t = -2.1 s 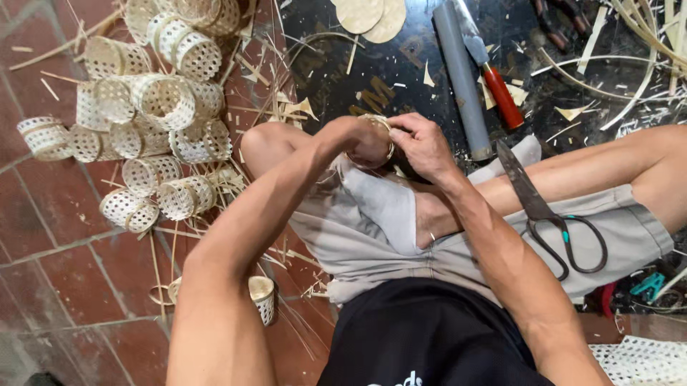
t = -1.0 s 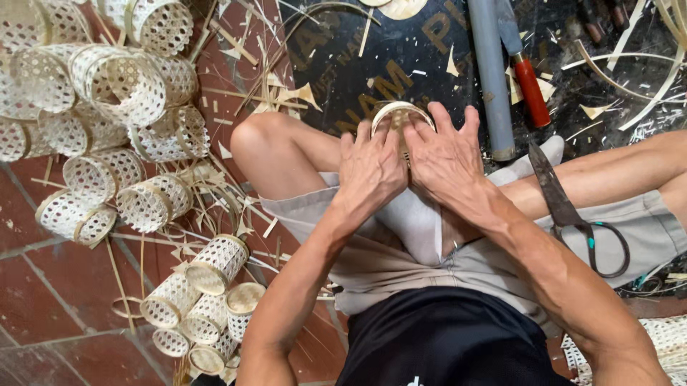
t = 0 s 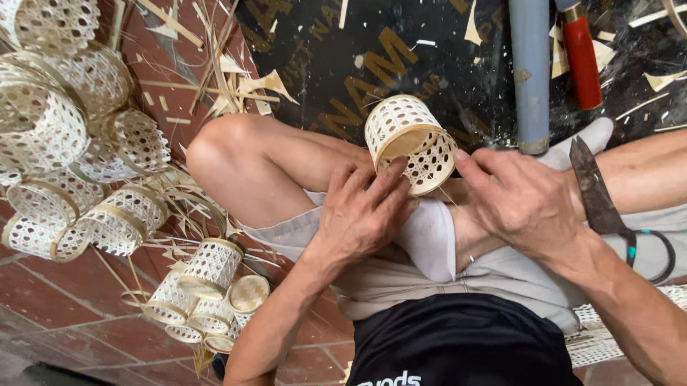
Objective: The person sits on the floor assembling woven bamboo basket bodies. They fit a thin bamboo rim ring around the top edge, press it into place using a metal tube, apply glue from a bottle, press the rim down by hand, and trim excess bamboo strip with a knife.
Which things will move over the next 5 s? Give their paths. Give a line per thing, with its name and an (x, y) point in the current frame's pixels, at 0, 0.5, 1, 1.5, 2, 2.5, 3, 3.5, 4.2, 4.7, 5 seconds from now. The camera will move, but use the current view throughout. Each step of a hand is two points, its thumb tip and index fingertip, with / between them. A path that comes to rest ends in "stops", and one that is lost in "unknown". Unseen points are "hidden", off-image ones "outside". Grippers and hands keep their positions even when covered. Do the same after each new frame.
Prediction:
woven bamboo basket with rim: (410, 145) (425, 131) (435, 118) (437, 133) (435, 155) (447, 146) (530, 205) outside outside (556, 383) (484, 232)
left hand: (408, 204)/(406, 182) (408, 179)/(400, 172) (430, 158)/(419, 170) (421, 180)/(418, 174) (419, 204)/(420, 185) (410, 210)/(414, 197) (459, 270)/(451, 261) (571, 385)/(596, 346) outside (526, 356)/(544, 334) (440, 257)/(441, 213)
right hand: (473, 190)/(462, 159) (447, 183)/(442, 129) (462, 169)/(459, 129) (494, 211)/(475, 179) (466, 211)/(478, 199) (464, 206)/(458, 185) (524, 283)/(520, 261) outside outside outside (493, 286)/(506, 275)

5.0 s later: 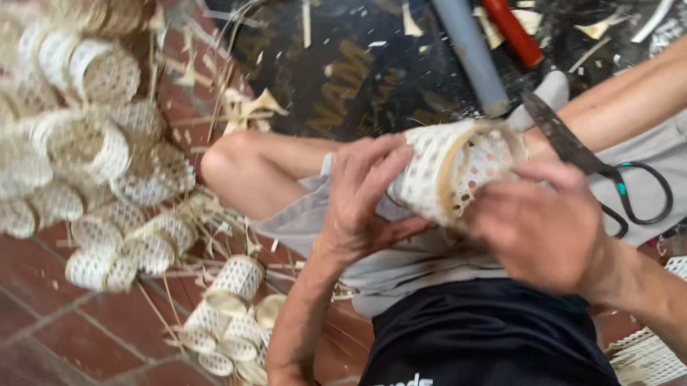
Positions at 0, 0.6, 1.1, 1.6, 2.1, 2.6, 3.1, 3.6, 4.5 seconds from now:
woven bamboo basket with rim: (456, 174) (437, 196) (445, 213) (391, 85) (377, 101) (376, 93) (377, 83) (379, 80) (387, 78)
grey tube: (470, 48) (470, 48) (470, 48) (470, 48) outside (462, 1) (487, 76) (495, 140) (370, 114)
left hand: (428, 215)/(404, 153) (403, 245)/(387, 181) (409, 266)/(398, 205) (378, 170)/(369, 147) (397, 144)/(389, 130) (395, 125)/(386, 133) (388, 102)/(387, 97) (400, 84)/(399, 77) (417, 88)/(411, 84)
right hand: (483, 230)/(487, 211) (483, 227)/(442, 196) (484, 241)/(435, 200) (388, 123)/(393, 119) (458, 81)/(491, 41) (511, 30)/outside (480, 77)/outside (513, 137)/(556, 64) (371, 116)/(371, 70)

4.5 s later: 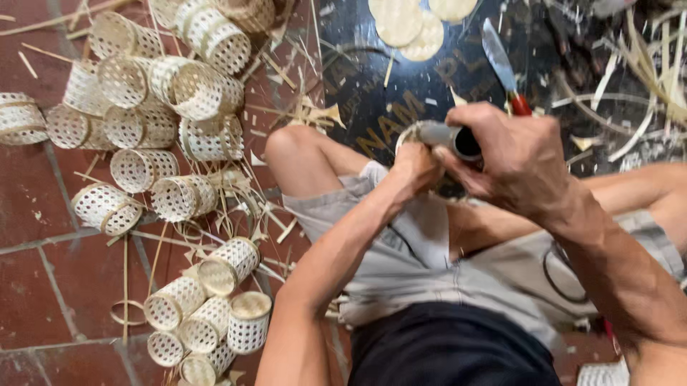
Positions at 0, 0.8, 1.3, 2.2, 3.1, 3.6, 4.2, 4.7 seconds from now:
woven bamboo basket with rim: (419, 147) (420, 149) (416, 157) (428, 153) (418, 150) (423, 146) (426, 157) (435, 163)
grey tube: (445, 137) outside (511, 38) (535, 68) stops
red-handled knife: (513, 92) (513, 92) (513, 92) (463, 138) (430, 132) (449, 134) (472, 145) (500, 173)
left hand: (440, 162)/(435, 158) (425, 170)/(425, 169) (418, 177)/(413, 179) (436, 174)/(432, 177) (435, 171)/(435, 165) (444, 158)/(437, 158) (421, 178)/(432, 167) (416, 199)/(407, 185)
right hand: (434, 146)/(452, 113) outside (500, 72)/(522, 55) (461, 140)/(468, 139) (431, 136)/(431, 130) (443, 143)/(453, 141) (462, 145)/(465, 139) (488, 170)/(493, 166)

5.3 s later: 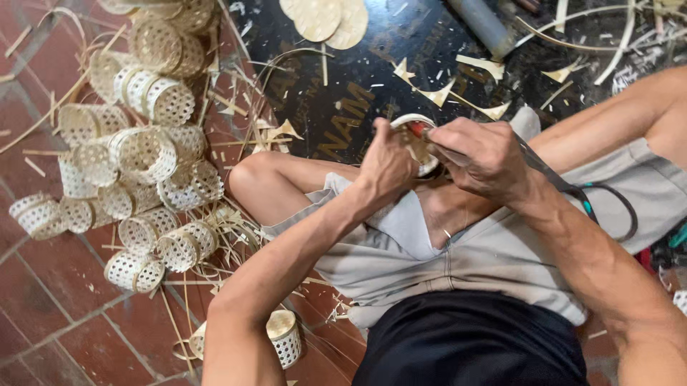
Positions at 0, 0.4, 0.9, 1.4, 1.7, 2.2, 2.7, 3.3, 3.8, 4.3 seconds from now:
woven bamboo basket with rim: (414, 144) (413, 140) (414, 138) (421, 139) (387, 130) (391, 130) (395, 125) (393, 147) (392, 155) (403, 147)
grey tube: (481, 19) (481, 19) (481, 19) (481, 19) (481, 19) (480, 3) (496, 90) (386, 160) (407, 195) (321, 187)
red-handled knife: (432, 139) (427, 139) (418, 138) (408, 79) (405, 56) (408, 68) stops
left hand: (416, 165)/(416, 150) (415, 163)/(415, 141) (415, 172)/(405, 152) (395, 133)/(388, 112) (363, 124)/(360, 111) (367, 121)/(365, 110) (368, 113)/(367, 110) (382, 146)/(385, 121) (385, 144)/(382, 135) (381, 133)/(382, 127)
right hand: (434, 145)/(431, 133) (429, 144)/(423, 131) (419, 135)/(417, 127) unknown

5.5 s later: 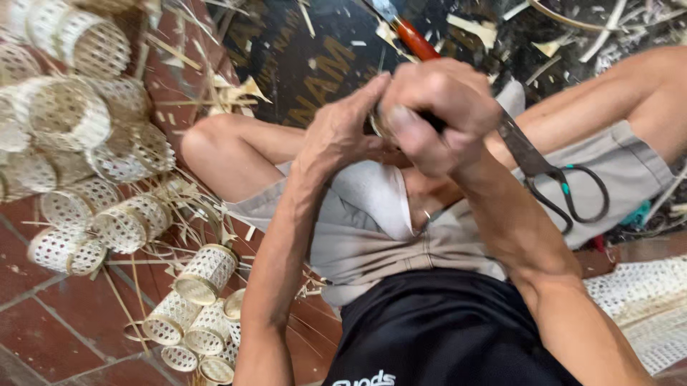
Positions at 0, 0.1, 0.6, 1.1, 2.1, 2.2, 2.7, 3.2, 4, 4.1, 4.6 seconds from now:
woven bamboo basket with rim: (384, 120) (392, 114) (395, 111) (396, 109) (396, 110) (395, 109) (399, 117) (337, 92) (423, 182) (461, 206) (497, 231)
grey tube: (413, 118) (408, 112) (409, 114) (420, 111) (442, 94) (441, 111) (522, 83) (505, 56) (474, 9) stops
left hand: (391, 146)/(387, 73) (392, 146)/(388, 73) (386, 143)/(385, 71) (390, 145)/(393, 71) (385, 161)/(382, 95) (381, 159)/(383, 93) (382, 165)/(387, 92) (290, 140)/(324, 117) (420, 233)/(340, 206) (438, 247)/(378, 222) (458, 269)/(425, 245)
right hand: (392, 110)/(400, 116) (396, 110)/(402, 113) (413, 98)/(419, 103) (427, 129)/(435, 132) (399, 113)/(408, 122) (406, 120)/(414, 129) (600, 100)/(591, 114) unknown

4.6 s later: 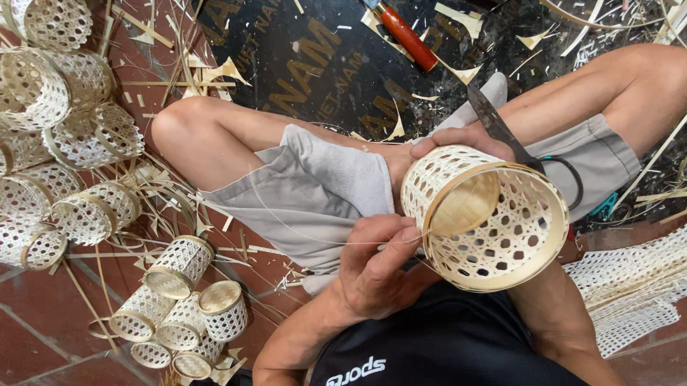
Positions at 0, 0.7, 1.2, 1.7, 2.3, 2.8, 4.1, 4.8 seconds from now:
woven bamboo basket with rim: (483, 218) (454, 246) (403, 234) (363, 166) (352, 161) (351, 161) (396, 180) (387, 195)
left hand: (443, 256)/(413, 232) (429, 277)/(391, 188) (387, 236)/(382, 171) (308, 182)/(376, 158) (307, 177)/(361, 150) (307, 176)/(362, 149) (397, 188)/(333, 141) (341, 216)/(352, 190)
right hand: (481, 189)/(428, 148) (492, 213)/(425, 185) (470, 177)/(438, 161) (375, 181)/(372, 119) (354, 165)/(356, 120) (348, 183)/(353, 121) (458, 161)/(411, 113) (439, 212)/(399, 144)

